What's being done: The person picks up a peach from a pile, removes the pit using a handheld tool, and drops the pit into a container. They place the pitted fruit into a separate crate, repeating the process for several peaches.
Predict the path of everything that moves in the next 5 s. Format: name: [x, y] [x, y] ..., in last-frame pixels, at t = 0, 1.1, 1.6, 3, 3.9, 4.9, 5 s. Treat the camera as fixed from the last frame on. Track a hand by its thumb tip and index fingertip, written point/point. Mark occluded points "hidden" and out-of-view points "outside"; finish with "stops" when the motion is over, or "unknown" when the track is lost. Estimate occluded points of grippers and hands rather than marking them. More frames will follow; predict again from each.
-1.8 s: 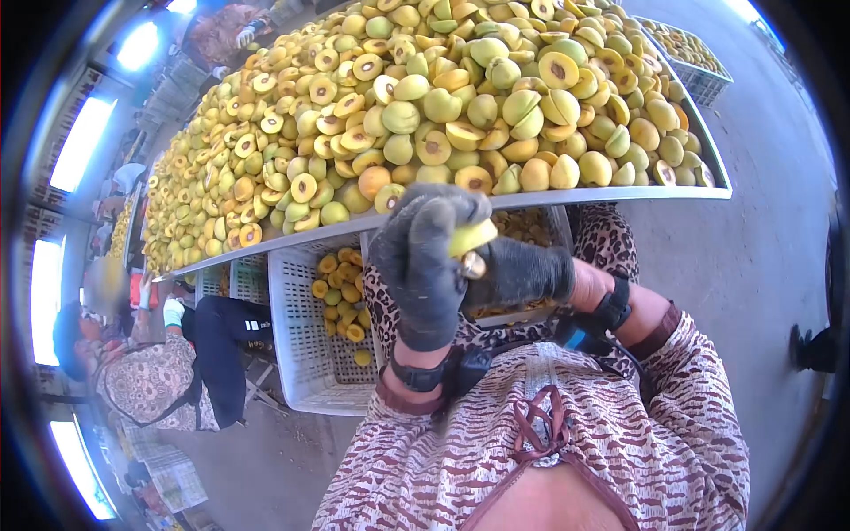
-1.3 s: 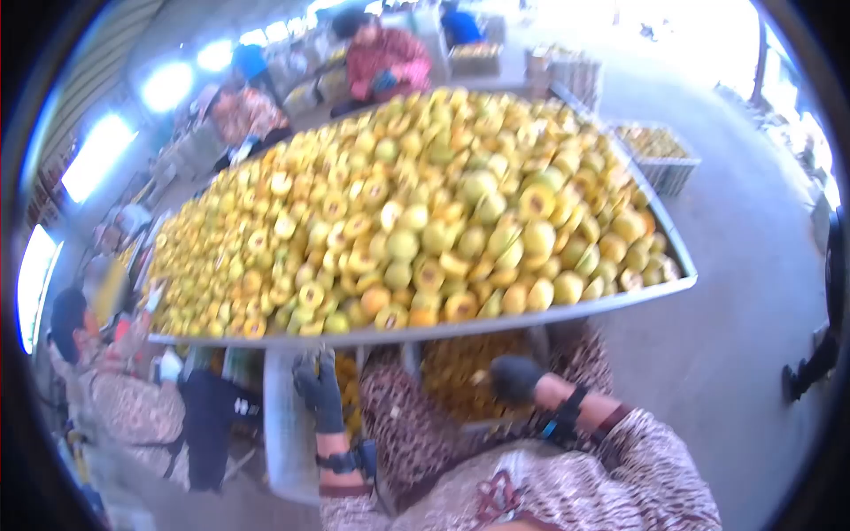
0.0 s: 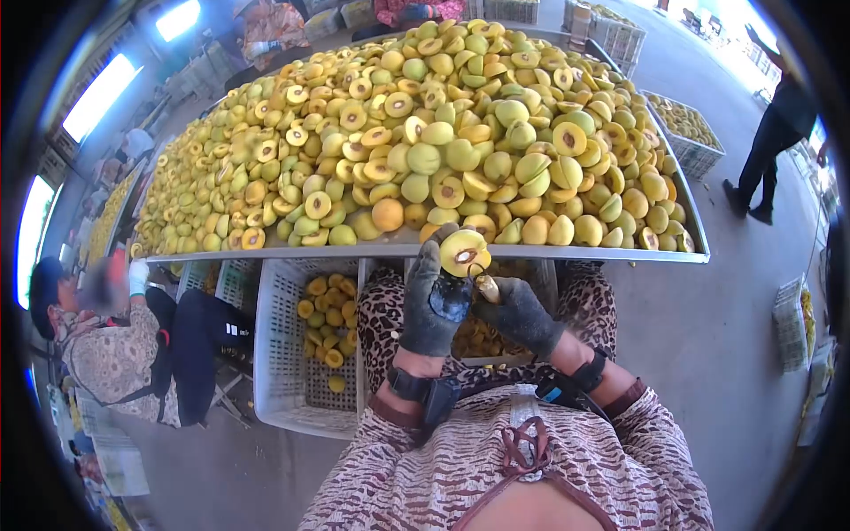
metal pitting tool: [485, 284] [479, 275] [466, 276] [457, 271] [444, 281] [457, 305] [456, 305]
greenish peach half: [464, 254] [462, 263] [459, 264] [443, 263] [437, 260] [458, 277] [450, 279]
left hand: [426, 249]/[452, 230] [423, 251]/[449, 241] [415, 246]/[442, 246] [406, 245]/[435, 243] [396, 244]/[428, 246] [434, 239]/[458, 258] [406, 239]/[446, 258]
right hand: [474, 305]/[474, 298] [466, 287]/[466, 275] [460, 287]/[464, 276] [453, 287]/[461, 284] [441, 288]/[441, 299] [455, 310]/[445, 322] [457, 315]/[446, 330]

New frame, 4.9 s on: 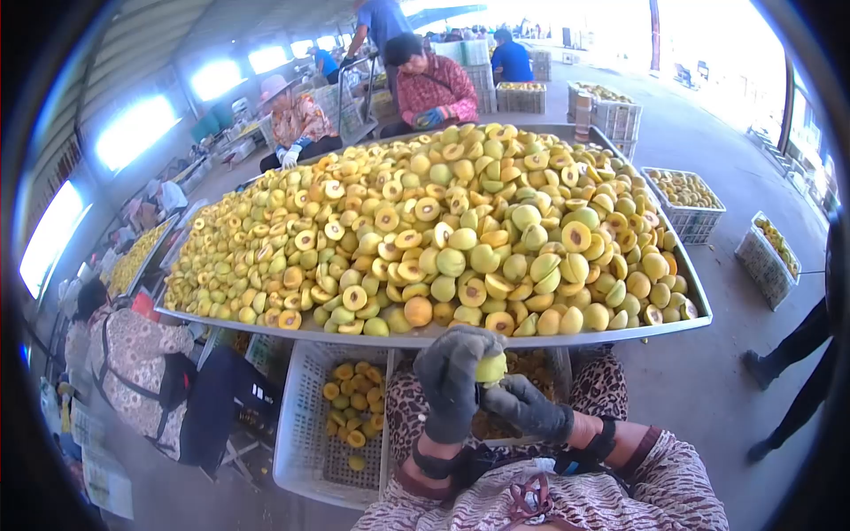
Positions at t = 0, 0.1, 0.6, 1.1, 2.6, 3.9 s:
metal pitting tool: [483, 389] [483, 389] [516, 407] [544, 393] [519, 364] [519, 358]
golden yellow peach half: [499, 323] [499, 323] [499, 323] [506, 325] [511, 353] [502, 351]
left hand: [470, 339]/[487, 353] [448, 339]/[477, 353] [344, 354]/[348, 346] [504, 327]/[505, 308] [483, 338]/[509, 332] [485, 343]/[501, 331]
right hand: [483, 393]/[474, 403] [484, 397]/[475, 409] [511, 406]/[522, 410] [539, 403]/[548, 404] [509, 377]/[512, 367] [519, 365]/[515, 383]

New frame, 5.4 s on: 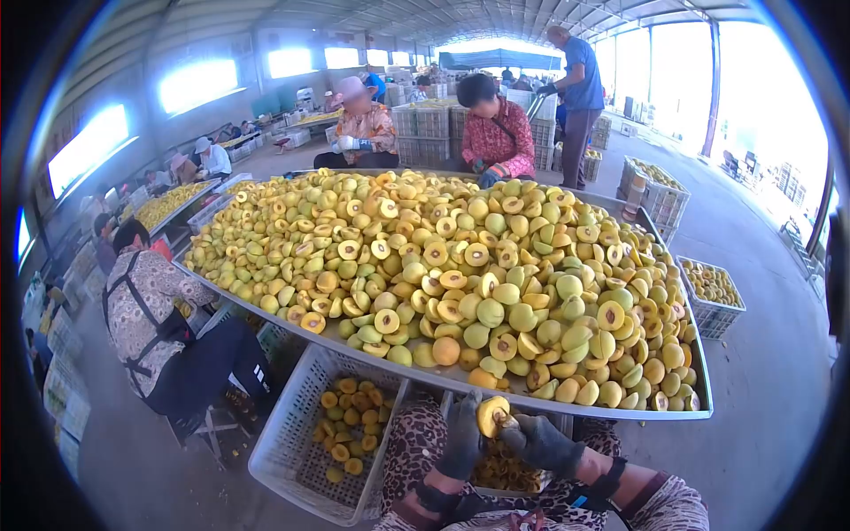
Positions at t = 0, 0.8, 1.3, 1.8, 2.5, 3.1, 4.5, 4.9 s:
metal pitting tool: [506, 421] [460, 396] [459, 397] [453, 398] [485, 407] [530, 389] [525, 401] [510, 393]
golden yellow peach half: [493, 416] [443, 393] [447, 397] [439, 394] [469, 406] [522, 379] [513, 391] [502, 386]
left hand: [498, 413]/[485, 393] [426, 377]/[448, 373] [415, 375]/[445, 375] [429, 386]/[428, 374] [472, 408]/[456, 380] [503, 373]/[522, 358] [492, 379]/[512, 371] [476, 370]/[501, 369]
right hand: [501, 429]/[504, 435] [457, 407]/[459, 396] [453, 406]/[470, 406] [448, 405]/[459, 402] [482, 416]/[495, 413] [527, 399]/[527, 406] [524, 413]/[536, 410] [509, 401]/[520, 404]

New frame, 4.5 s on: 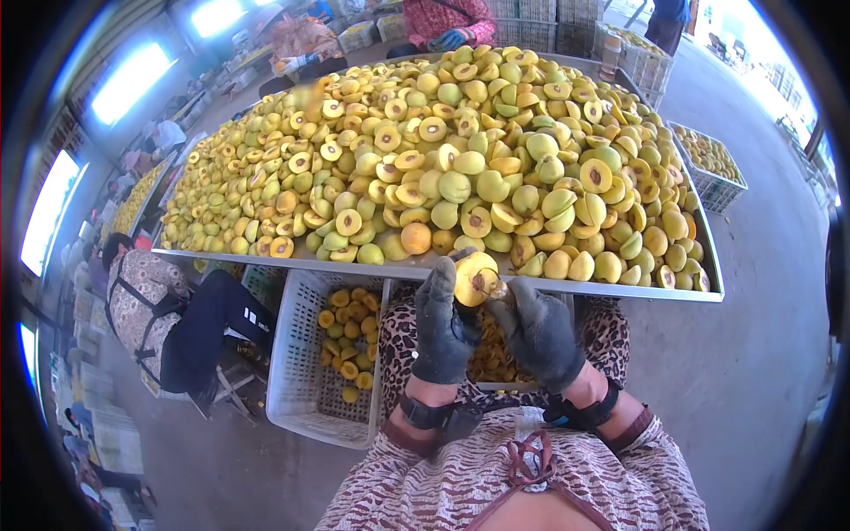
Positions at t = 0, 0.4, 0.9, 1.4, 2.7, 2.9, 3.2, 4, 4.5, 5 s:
metal pitting tool: [494, 288] [476, 279] [499, 300] [530, 300] [520, 325] [518, 329] [478, 347] [523, 340] [497, 284] [504, 289]
golden yellow peach half: [474, 279] [463, 273] [491, 287] [532, 281] [558, 285] [527, 306] [486, 321] hidden hidden hidden
orange peach half: [416, 238] [416, 238] [416, 238] [416, 238] [416, 238] [416, 238] [416, 238] [444, 251] [473, 265] [491, 276]
left hand: [442, 269]/[471, 254] [425, 259]/[460, 253] [460, 265]/[488, 268] [509, 256]/[529, 261] [558, 279]/[547, 278] [517, 265]/[530, 285] [478, 292]/[483, 298] [424, 241]/[425, 221] [456, 263]/[470, 242] [466, 266]/[490, 252]
right hand: [495, 303]/[509, 298] [476, 289]/[491, 291] [494, 318]/[507, 303] [515, 328]/[518, 308] [520, 330]/[502, 323] [512, 348]/[497, 332] [485, 357]/[469, 356] [522, 340]/[524, 351] [497, 302]/[504, 301] [496, 305]/[508, 302]

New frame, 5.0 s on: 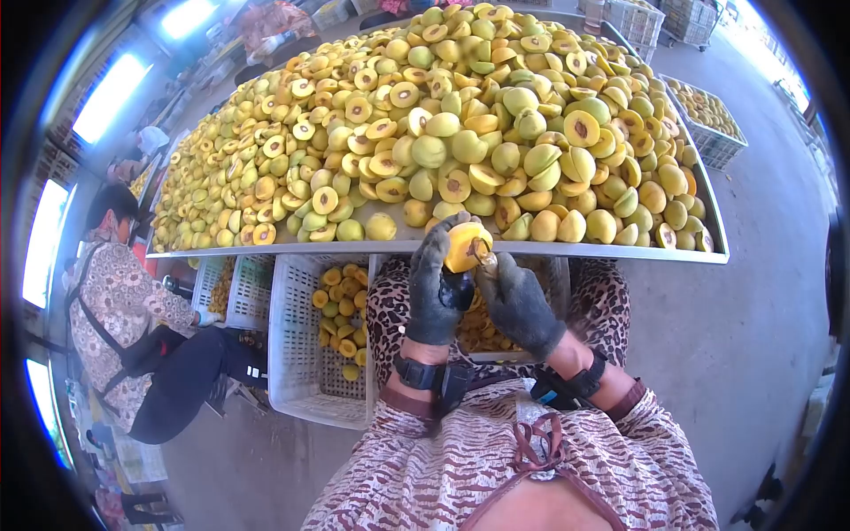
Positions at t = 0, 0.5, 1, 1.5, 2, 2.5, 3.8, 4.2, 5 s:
metal pitting tool: [485, 258] [488, 252] [488, 253] [456, 277] [451, 297] [479, 297] [504, 307] [494, 309] hidden
orange peach half: [466, 246] [465, 244] [457, 254] [426, 270] [435, 282] [512, 283] hidden hidden hidden
left hand: [438, 237]/[464, 219] [455, 235]/[466, 222] [470, 247]/[448, 224] [408, 226]/[433, 227] [416, 243]/[436, 255] [469, 246]/[485, 253] [286, 287]/[284, 277] [461, 198]/[445, 166] unknown
right hand: [477, 276]/[490, 271] [478, 267]/[486, 254] [478, 268]/[488, 259] [455, 291]/[454, 292] [445, 308]/[446, 327] [469, 310]/[449, 310] [501, 320]/[506, 312] [487, 327]/[502, 315] unknown

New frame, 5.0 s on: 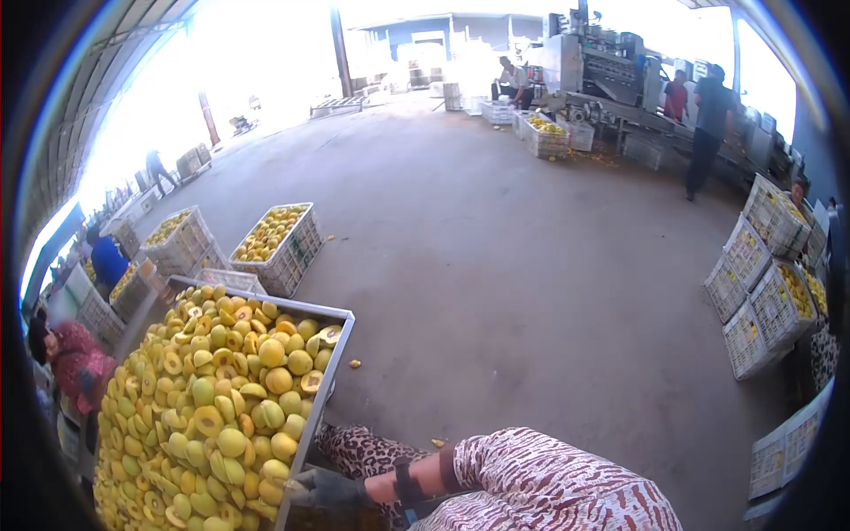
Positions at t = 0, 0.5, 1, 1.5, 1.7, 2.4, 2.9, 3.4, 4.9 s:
metal pitting tool: hidden hidden [275, 526] outside outside outside outside outside [332, 522]
yellow peach half: hidden [256, 519] outside outside outside outside outside outside hidden

